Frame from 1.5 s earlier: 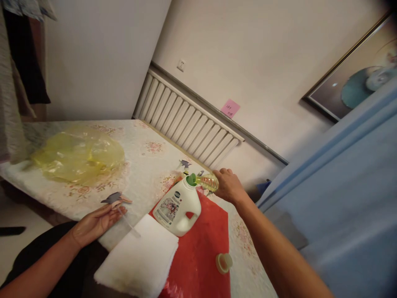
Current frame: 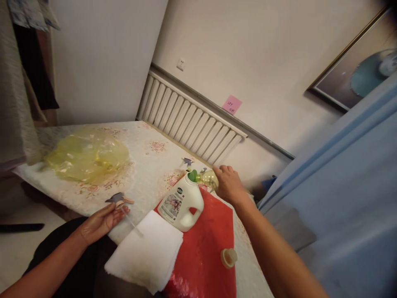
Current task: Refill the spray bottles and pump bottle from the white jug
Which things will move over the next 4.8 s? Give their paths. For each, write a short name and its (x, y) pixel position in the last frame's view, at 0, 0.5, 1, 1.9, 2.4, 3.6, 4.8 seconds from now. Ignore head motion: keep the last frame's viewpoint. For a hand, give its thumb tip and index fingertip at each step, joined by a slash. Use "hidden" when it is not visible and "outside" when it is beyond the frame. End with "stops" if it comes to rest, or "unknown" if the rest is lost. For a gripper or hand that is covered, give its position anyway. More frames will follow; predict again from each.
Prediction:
yellow clear spray bottle: (209, 179) (204, 232) (199, 251) (191, 262) (193, 261) (195, 263) (207, 203)
gray spray head with pink trigger: (118, 199) (143, 185) (171, 190) (194, 225) (199, 223) (208, 229) (211, 191)
left hand: (119, 207)/(125, 199) (148, 195)/(152, 191) (178, 203)/(178, 196) (198, 240)/(200, 233) (202, 238)/(205, 224) (207, 240)/(210, 222) (160, 226)/(159, 223)
right hand: (219, 185)/(213, 171) (203, 239)/(204, 224) (199, 259)/(202, 238) (185, 275)/(193, 237) (188, 278)/(194, 239) (188, 277)/(195, 240) (202, 206)/(207, 197)

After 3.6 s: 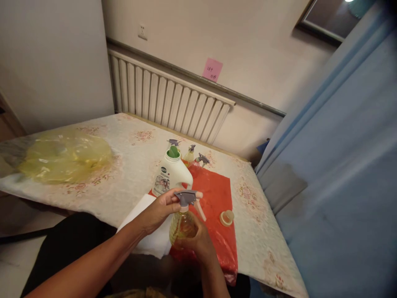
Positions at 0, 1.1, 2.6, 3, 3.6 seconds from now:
yellow clear spray bottle: (183, 228) (197, 178) hidden hidden (191, 175)
gray spray head with pink trigger: (187, 198) (200, 166) hidden hidden (194, 165)
left hand: (185, 208)/(191, 192) (154, 207)/(154, 204) stops
right hand: (175, 241)/(182, 211) (192, 181)/(197, 173) unknown

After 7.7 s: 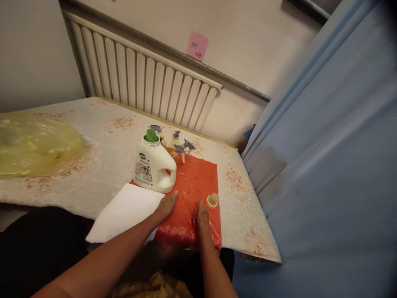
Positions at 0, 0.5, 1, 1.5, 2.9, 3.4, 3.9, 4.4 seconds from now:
folded white cloth: (126, 215) (126, 215) (126, 215) (126, 215) (130, 217) (124, 226) (168, 242) (181, 226)
left hand: (177, 191)/(175, 204) (177, 191)/(174, 204) (180, 196)/(176, 208) (162, 221)/(163, 227) (128, 189)/(134, 185) (105, 219)/(103, 218) (155, 225)/(153, 224) (179, 198)/(185, 196)

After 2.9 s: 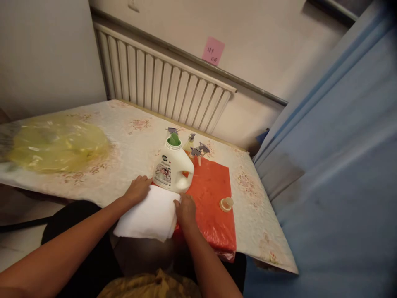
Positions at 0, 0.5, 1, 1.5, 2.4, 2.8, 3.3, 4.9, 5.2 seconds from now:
folded white cloth: (150, 214) (149, 223) (190, 240) (198, 226) (197, 223) stops
left hand: (148, 187)/(152, 183) (134, 215)/(132, 214) (179, 224)/(176, 222) (196, 199)/(201, 197) (199, 213)/(204, 204) (199, 213)/(204, 204) (200, 213)/(203, 203) (200, 214)/(204, 204) (192, 208)/(192, 205)
right hand: (177, 201)/(178, 197) (175, 232)/(174, 228) (218, 250)/(218, 246) (219, 209)/(218, 199) (202, 213)/(204, 203) (202, 213)/(204, 203) (202, 214)/(203, 203) (209, 216)/(208, 209) (219, 213)/(218, 205)

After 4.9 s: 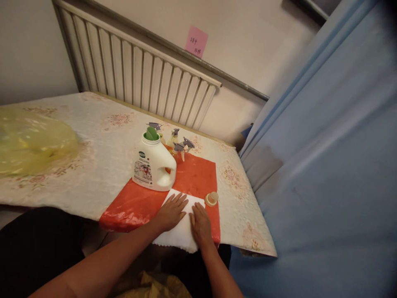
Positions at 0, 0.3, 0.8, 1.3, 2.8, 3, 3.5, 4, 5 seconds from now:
folded white cloth: (181, 222) (182, 221) (178, 222) (166, 238) (135, 217) (136, 216) (131, 213) stops
left hand: (184, 211)/(188, 201) (175, 206)/(176, 203) (170, 203)/(168, 199) (148, 239)/(154, 231) (137, 201)/(137, 189) (136, 201)/(137, 189) (134, 201)/(136, 190) (132, 202)/(135, 191) (130, 204)/(136, 190)
right hand: (193, 213)/(193, 205) (204, 208)/(203, 201) (203, 211)/(200, 207) (195, 233)/(196, 232) (147, 213)/(148, 200) (149, 213)/(148, 202) (183, 179)/(182, 177) (183, 165)/(186, 161) (178, 155)/(184, 152)

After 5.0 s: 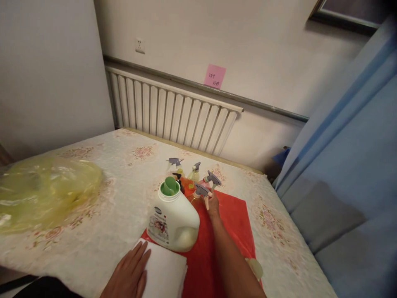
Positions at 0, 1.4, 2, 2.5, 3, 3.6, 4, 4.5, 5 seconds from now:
pink clear spray bottle: (207, 190) outside outside outside outside outside outside outside outside
gray spray head with green trigger: (213, 179) (227, 280) outside outside outside (259, 264) (228, 263) (227, 273) (228, 295)
left hand: (144, 271)/(152, 250) outside/(182, 257) outside/(193, 288) outside outside outside outside outside outside/(178, 297)
right hand: (202, 194)/(208, 188) outside/(210, 274) outside/(228, 276) outside outside (262, 271)/(265, 268) (233, 259)/(234, 261) (235, 272)/(235, 276) outside

